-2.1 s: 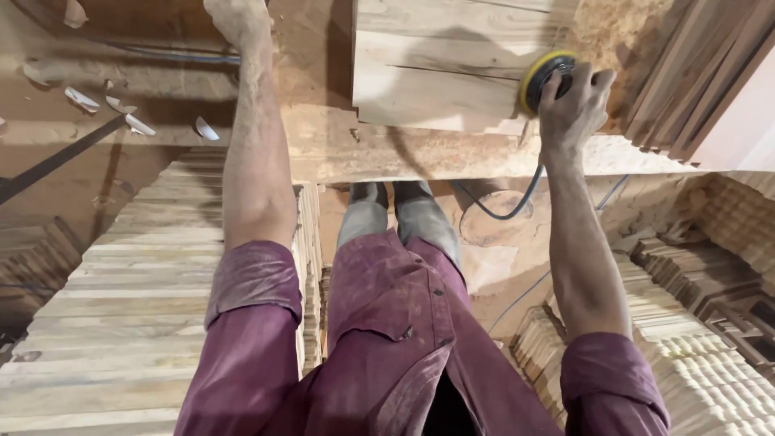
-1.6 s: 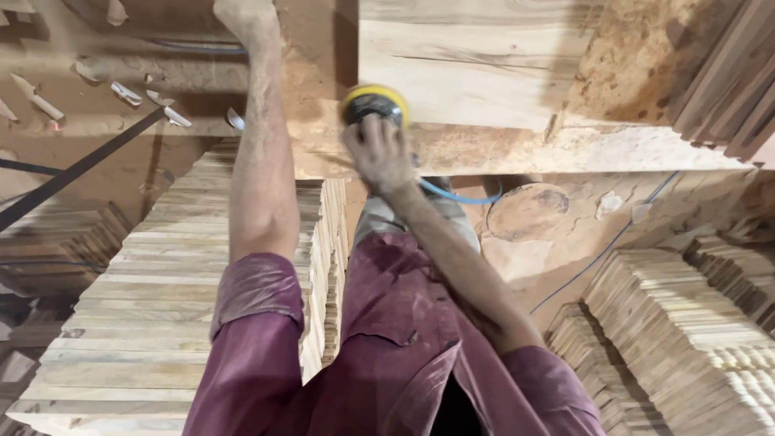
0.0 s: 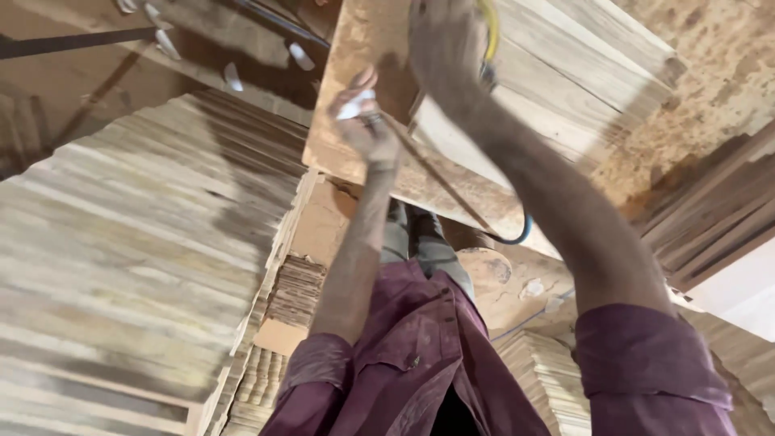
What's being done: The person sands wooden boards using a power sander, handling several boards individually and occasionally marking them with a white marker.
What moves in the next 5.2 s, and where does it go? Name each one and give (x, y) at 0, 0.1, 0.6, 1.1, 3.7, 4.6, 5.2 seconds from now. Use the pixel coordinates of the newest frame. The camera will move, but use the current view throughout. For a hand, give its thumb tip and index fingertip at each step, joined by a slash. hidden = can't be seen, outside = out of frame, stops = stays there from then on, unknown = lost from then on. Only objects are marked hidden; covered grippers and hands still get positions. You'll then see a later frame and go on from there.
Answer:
yellow and black power sander: (475, 34) (424, 102) (539, 214) (583, 226) (523, 245) (691, 348) (705, 213)
small white marker bottle: (355, 107) (300, 101) (503, 111) (567, 151) hidden outside outside
pale wooden board: (551, 79) (551, 79) (551, 79) (551, 79) (572, 179) (680, 427) (647, 275)
left hand: (366, 97)/(356, 84) (309, 94)/(305, 85) (536, 129)/(533, 111) (597, 171)/(595, 160) (523, 106)/(553, 48) (568, 214)/(566, 194) (529, 105)/(531, 93)
right hand: (412, 55)/(415, 26) (395, 109)/(399, 91) (521, 215)/(535, 216) (564, 228)/(582, 231) (502, 255)/(548, 261) (664, 349)/(726, 389) (699, 227)/outside

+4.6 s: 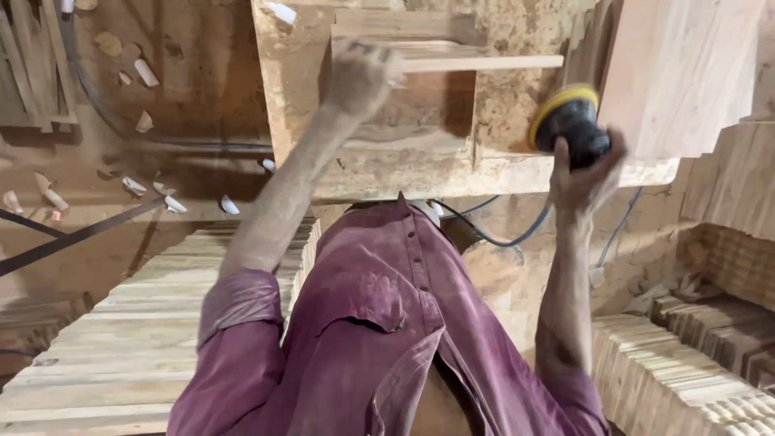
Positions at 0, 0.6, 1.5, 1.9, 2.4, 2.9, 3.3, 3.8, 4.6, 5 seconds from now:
yellow and black power sander: (569, 124) (457, 9) (377, 2) outside outside outside (606, 87) (615, 150) outside (368, 2)
pale wooden board: (454, 65) (407, 26) outside outside (407, 9) (407, 9) (440, 10) (440, 3) (416, 3) (412, 1)
left hand: (409, 75)/(395, 60) (358, 40)/(343, 24) (364, 31)/(346, 24) (347, 35)/(332, 30) (353, 39)/(336, 34) (348, 42)/(333, 41) (405, 39)/(400, 23) outside (371, 29)/(345, 18) (368, 30)/(350, 19)
right hand: (560, 142)/(609, 131) (460, 18)/outside (382, 13)/outside outside outside (457, 7)/outside (608, 93)/(677, 76) (612, 162)/(670, 165) (479, 9)/outside (378, 24)/outside

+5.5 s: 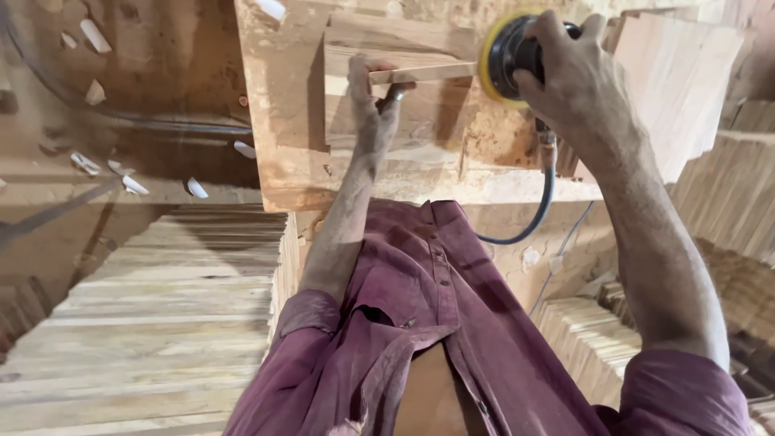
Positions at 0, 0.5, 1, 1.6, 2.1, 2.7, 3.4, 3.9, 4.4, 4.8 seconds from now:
yellow and black power sander: (511, 59) (565, 55) (418, 80) (632, 163) (624, 198) (546, 76) (412, 78) (378, 86) (529, 53) (526, 54)
pale wooden board: (466, 71) (478, 70) (484, 66) (463, 64) (491, 89) (454, 81) (451, 77) (468, 76) (452, 84) (442, 82)
left hand: (412, 76)/(393, 67) (403, 81)/(392, 67) (375, 66)/(369, 52) (516, 45)/(516, 26) (404, 45)/(408, 35) (372, 82)/(351, 78) (385, 92)/(366, 88) (386, 104)/(367, 96) (386, 106)/(360, 105) (382, 100)/(355, 100)
right hand: (522, 74)/(541, 34) (577, 71)/(602, 13) (412, 90)/(408, 51) (628, 173)/(698, 167) (622, 200)/(678, 200) (552, 90)/(575, 48) (425, 97)/(430, 55) (382, 107)/(377, 70) (539, 60)/(558, 16) (537, 67)/(560, 21)

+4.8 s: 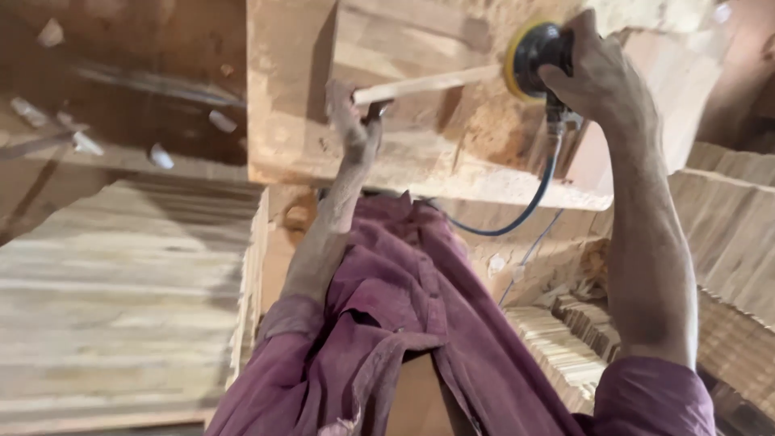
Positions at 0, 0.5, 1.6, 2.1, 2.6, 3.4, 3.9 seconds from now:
yellow and black power sander: (539, 61) (376, 71) (670, 247) (633, 131) (533, 93) (449, 83) (472, 90)
pale wooden board: (454, 80) (470, 61) (433, 100) (487, 97) (480, 101) (483, 97) (490, 94)
left hand: (392, 92)/(365, 89) (391, 90)/(362, 66) (543, 58)/(539, 65) (436, 88)/(423, 73) (438, 82)/(420, 72) (432, 82)/(421, 62) (435, 81)/(416, 68)
right hand: (548, 74)/(575, 32) (374, 96)/(376, 48) (677, 260)/(708, 271) (619, 147)/(705, 105) (538, 116)/(557, 76) (458, 113)/(465, 82) (476, 110)/(485, 77)

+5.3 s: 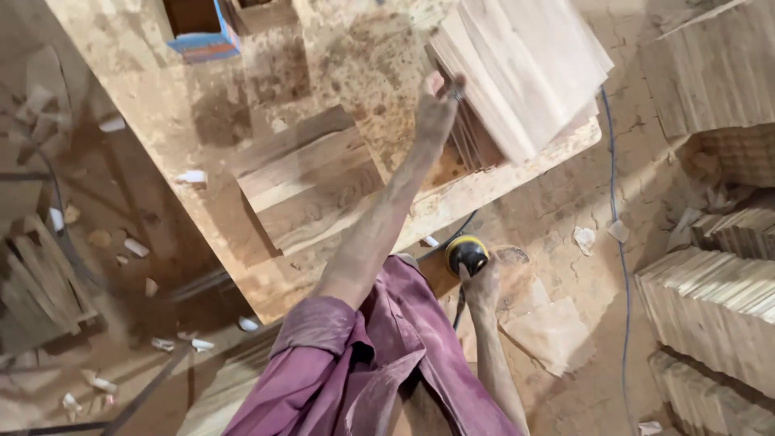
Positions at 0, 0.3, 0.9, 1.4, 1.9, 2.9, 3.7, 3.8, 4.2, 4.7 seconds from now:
yellow and black power sander: (466, 256) (432, 243) (368, 201) (342, 178) (275, 207) (318, 186) (342, 187) (338, 194) (315, 202) (267, 245)
pale wooden board: (523, 67) (524, 169) stops
left hand: (456, 77)/(438, 72) (387, 197)/(373, 209) (382, 195)/(385, 196) (357, 159)/(359, 179) (278, 195)/(288, 200) (334, 183)/(342, 195) (364, 175)/(363, 185) (351, 177)/(352, 188) (330, 185)/(333, 196) unknown
right hand: (461, 267)/(491, 252) (428, 257)/(448, 227) (374, 222)/(387, 199) (346, 193)/(362, 170) (280, 228)/(290, 204) (327, 213)/(338, 187) (354, 205)/(366, 176) (342, 208)/(354, 176) (320, 217)/(333, 187) (257, 272)/(266, 243)

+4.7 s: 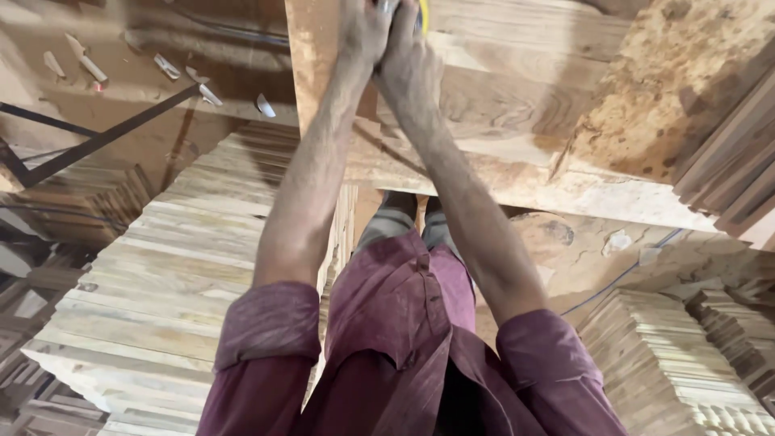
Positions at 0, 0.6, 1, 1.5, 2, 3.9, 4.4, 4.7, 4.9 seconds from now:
yellow and black power sander: (406, 15) (519, 38) (610, 77) (596, 103) (526, 84) hidden hidden (438, 140) (480, 152)
right hand: (366, 45)/(408, 11) (483, 85)/(534, 62) (591, 99)/(641, 93) (580, 129)/(627, 116) (521, 105)/(571, 95) (602, 161)/(642, 161) (460, 152)/(486, 142) (424, 156)/(431, 141) (451, 176)/(474, 154)

